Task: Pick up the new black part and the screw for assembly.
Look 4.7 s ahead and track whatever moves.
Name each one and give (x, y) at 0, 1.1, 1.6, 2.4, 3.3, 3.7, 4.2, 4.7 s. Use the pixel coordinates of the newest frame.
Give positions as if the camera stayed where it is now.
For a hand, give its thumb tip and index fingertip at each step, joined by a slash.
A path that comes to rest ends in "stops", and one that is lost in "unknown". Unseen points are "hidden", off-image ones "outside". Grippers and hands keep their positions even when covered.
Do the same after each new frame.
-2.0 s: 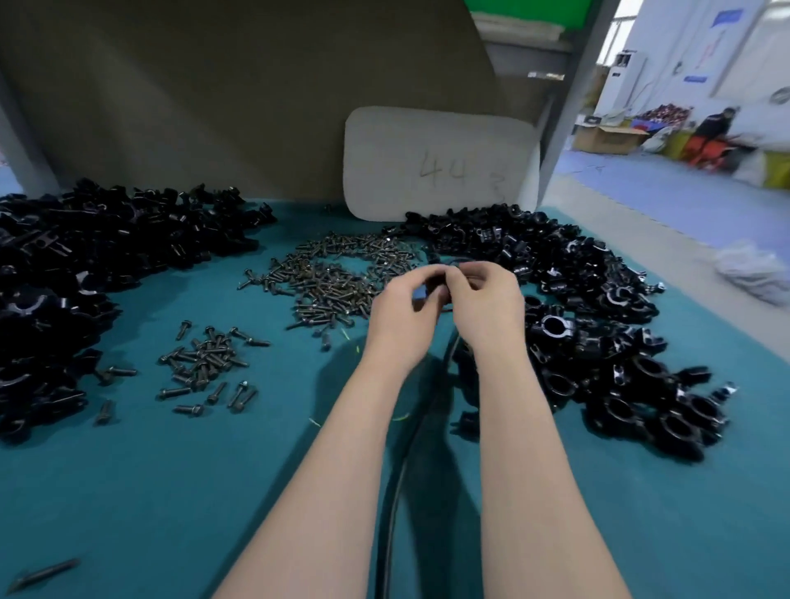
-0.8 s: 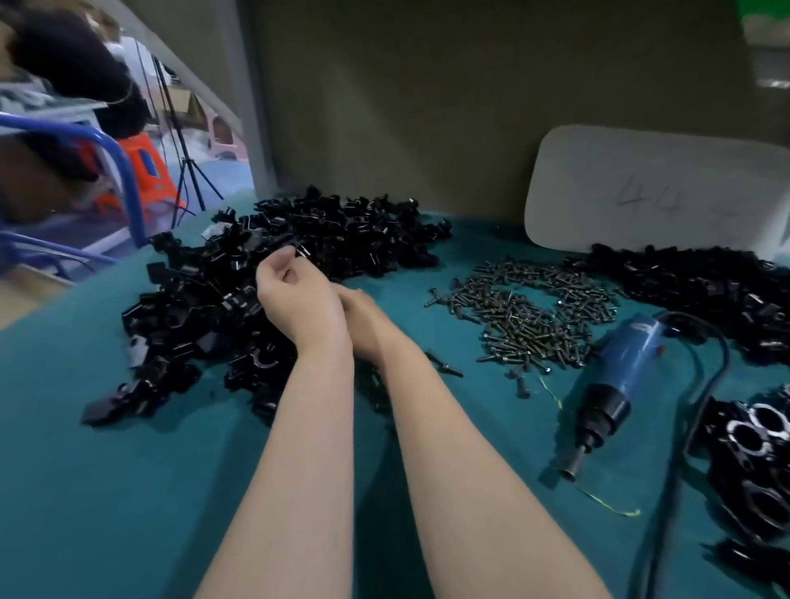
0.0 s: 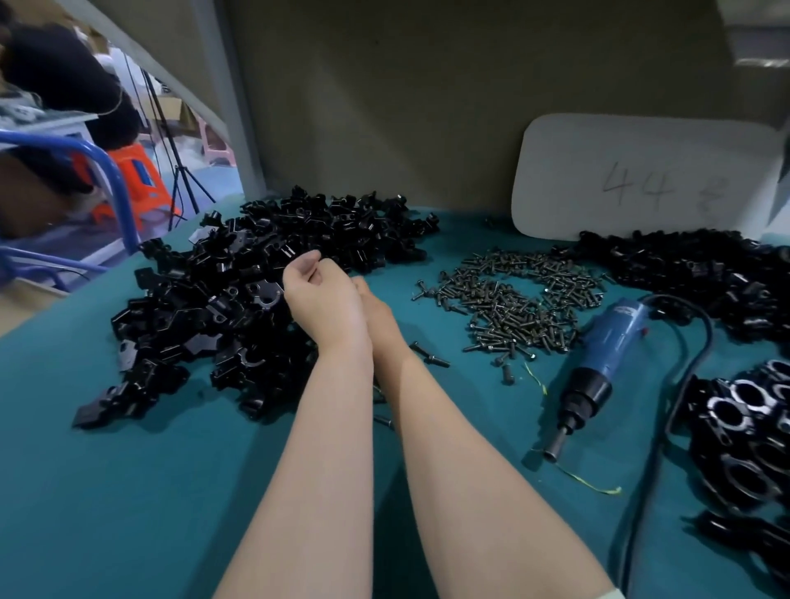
black clamp body: hidden (618, 255) (620, 261) (617, 267) (487, 311) (476, 314) (509, 311) (503, 308)
black clamp cap: hidden hidden hidden hidden (514, 314) (545, 312) (536, 306) (556, 309)
left hand: (320, 266)/(320, 251) (624, 257)/(634, 252) (615, 248)/(631, 256) (603, 244)/(626, 260) (500, 315)/(501, 305) (457, 291)/(473, 304) (523, 303)/(498, 282) (492, 307)/(491, 261)
right hand: (333, 303)/(336, 300) (662, 284)/(672, 295) (653, 289)/(672, 311) (697, 271)/(701, 278) (514, 306)/(507, 289) (555, 300)/(547, 300) (547, 299)/(544, 299) (555, 299)/(550, 292)

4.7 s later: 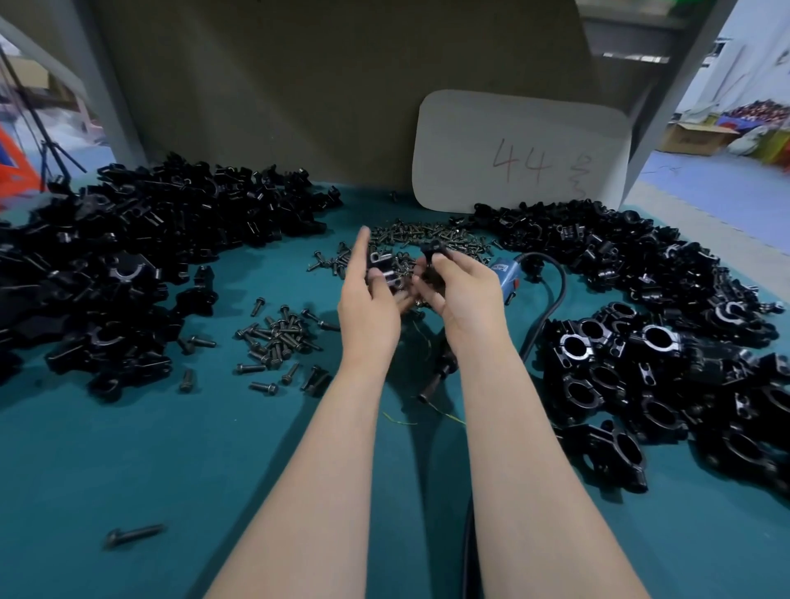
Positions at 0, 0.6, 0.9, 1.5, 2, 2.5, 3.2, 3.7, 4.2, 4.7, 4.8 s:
black clamp body: (385, 268) (394, 269) (401, 274) (395, 275) (389, 276) (337, 273) (362, 279) (375, 284) (382, 285) stops
black clamp cap: (433, 266) (413, 266) (418, 262) (408, 261) (404, 263) (353, 279) (373, 276) (385, 278) (392, 279) stops
dark metal screw: hidden hidden hidden hidden hidden (389, 309) (452, 262) (399, 269) (395, 268) stops
left hand: (375, 268)/(370, 221) (386, 253)/(408, 256) (417, 269)/(424, 268) (420, 273)/(410, 254) (413, 278)/(410, 256) (353, 262)/(347, 266) (385, 264)/(384, 269) (399, 266)/(396, 280) (404, 271)/(397, 283) (404, 278)/(394, 297) (404, 276)/(394, 296)
right hand: (433, 256)/(425, 249) (429, 267)/(409, 249) (432, 254)/(424, 240) (418, 264)/(408, 244) (415, 265)/(406, 251) (401, 312)/(391, 299) (437, 259)/(436, 257) (406, 261)/(401, 253) (410, 258)/(401, 255) (398, 258)/(400, 258) (397, 255)/(400, 260)

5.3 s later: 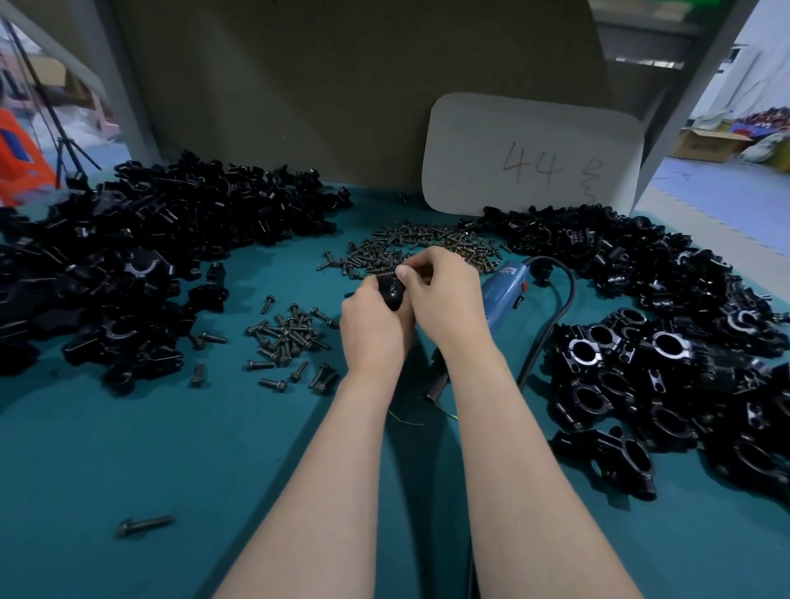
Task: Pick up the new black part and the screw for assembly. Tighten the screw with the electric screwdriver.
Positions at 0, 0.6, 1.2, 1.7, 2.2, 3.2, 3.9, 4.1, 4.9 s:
blue electric screwdriver: (490, 312) (490, 312) (490, 312) (490, 312) (490, 312) (492, 300) (526, 281) (533, 275) (537, 269)
black clamp body: (389, 290) (359, 273) (366, 272) (366, 276) (371, 276) (368, 284) (365, 290) stops
black clamp cap: (396, 287) (368, 277) (385, 273) (385, 276) (382, 271) (379, 280) (378, 289) (380, 286) (374, 288)
dark metal screw: (391, 274) hidden hidden hidden hidden hidden (386, 281) (386, 277) (376, 279)
left hand: (402, 279)/(393, 298) (363, 262)/(369, 270) (378, 257)/(381, 267) (383, 262)/(389, 265) (393, 260)/(398, 267) (385, 269)/(384, 275) (390, 282)/(376, 285) (391, 278)/(372, 286) (382, 283)/(371, 293)
right hand: (402, 261)/(402, 263) (412, 321)/(406, 310) (406, 270)/(406, 269) (400, 270)/(393, 265) (411, 258)/(418, 294) (483, 282)/(505, 290) (577, 241)/(549, 250) (567, 238)/(551, 246) (574, 229)/(555, 241)

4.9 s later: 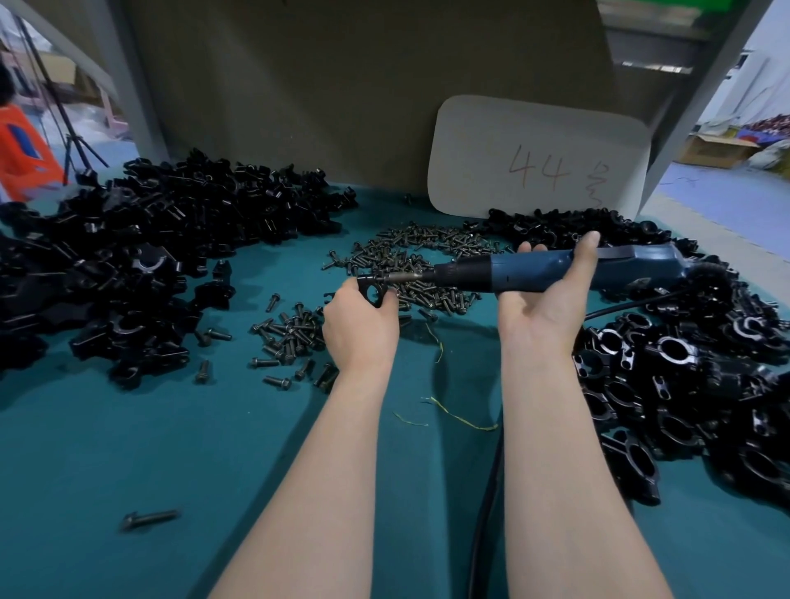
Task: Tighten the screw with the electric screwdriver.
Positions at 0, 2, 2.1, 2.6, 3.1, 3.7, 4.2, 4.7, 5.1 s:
blue electric screwdriver: (543, 272) (533, 274) (535, 273) (548, 257) (542, 262) (544, 260) (536, 252) (536, 247) (533, 239)
black clamp body: (367, 290) (366, 288) (365, 287) (361, 287) (352, 277) (356, 283) (355, 284) stops
black clamp cap: (379, 288) (380, 287) (379, 286) (374, 286) (362, 272) (365, 278) (364, 279) stops
dark metal screw: (381, 279) (375, 275) (375, 275) (380, 275) (359, 261) hidden hidden hidden hidden
left hand: (388, 284)/(376, 293) (385, 283)/(366, 286) (385, 283)/(366, 287) (384, 280)/(369, 290) (368, 265)/(371, 272) (373, 267)/(372, 269) (372, 268)/(373, 275) (368, 266)/(371, 277) (364, 268)/(369, 279)
right hand: (580, 232)/(561, 244) (555, 254)/(555, 257) (567, 241)/(553, 248) (600, 221)/(573, 226) (583, 220)/(561, 227) (584, 220)/(562, 231) (554, 219)/(560, 221) (546, 212)/(560, 215) (535, 206)/(553, 209)

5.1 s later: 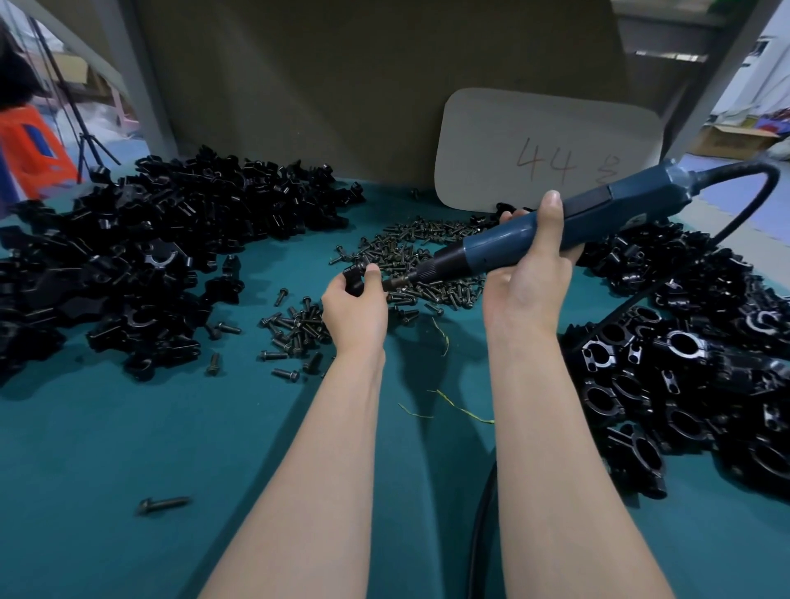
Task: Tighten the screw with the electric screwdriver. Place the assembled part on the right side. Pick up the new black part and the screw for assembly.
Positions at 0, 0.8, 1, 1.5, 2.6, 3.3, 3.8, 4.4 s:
blue electric screwdriver: (539, 232) (550, 237) (567, 227) (507, 309) (501, 315) stops
black clamp body: (355, 279) (365, 285) (372, 284) (371, 258) (726, 319) hidden hidden hidden
black clamp cap: (364, 274) (372, 282) (380, 282) (382, 263) (736, 326) hidden hidden hidden
dark metal screw: (385, 285) (397, 293) (404, 293) hidden hidden hidden hidden hidden
left hand: (371, 263)/(375, 273) (381, 269)/(384, 283) (388, 265)/(374, 275) (393, 260)/(381, 246) (682, 337)/(703, 297) (202, 223)/(206, 211) (348, 194)/(358, 202) (526, 223)/(531, 220)
right hand: (541, 200)/(561, 202) (564, 201)/(552, 197) (591, 183)/(568, 182) (495, 276)/(542, 232) (740, 317)/(740, 298) (251, 287)/(243, 268) (401, 207)/(388, 197) (595, 242)/(583, 224)

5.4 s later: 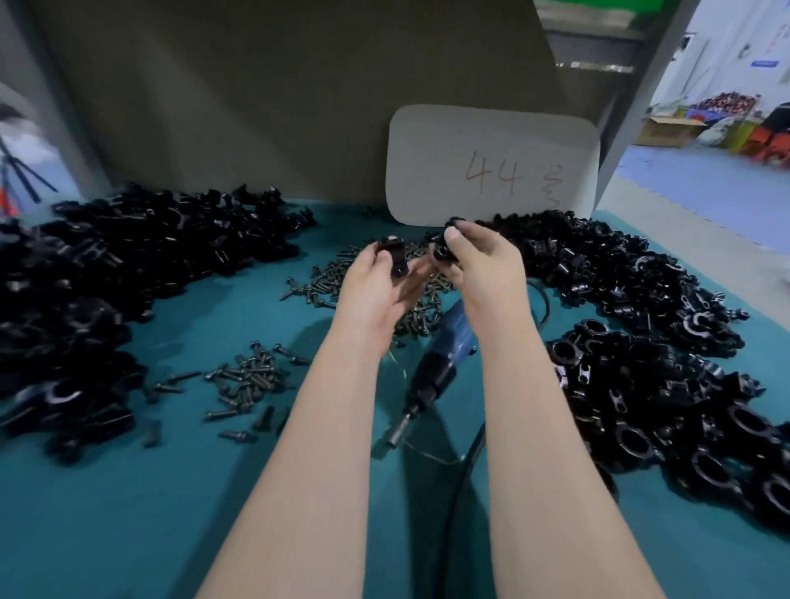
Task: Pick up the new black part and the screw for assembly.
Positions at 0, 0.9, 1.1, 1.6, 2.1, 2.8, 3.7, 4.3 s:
black clamp body: (394, 256) (355, 311) (356, 317) (364, 319) (351, 316) (366, 310) (356, 310) (343, 302)
black clamp cap: (448, 242) (375, 309) (403, 306) (396, 307) (392, 305) (399, 303) (371, 305) (362, 299)
left hand: (382, 252)/(402, 241) (354, 327)/(354, 292) (371, 324)/(350, 289) (374, 328)/(360, 296) (355, 323)/(347, 296) (392, 335)/(357, 288) (372, 316)/(356, 288) (372, 320)/(348, 285)
right hand: (445, 229)/(453, 223) (357, 311)/(353, 291) (389, 296)/(392, 276) (382, 299)/(384, 287) (377, 304)/(384, 288) (391, 291)/(391, 272) (373, 296)/(380, 285) (358, 300)/(374, 276)

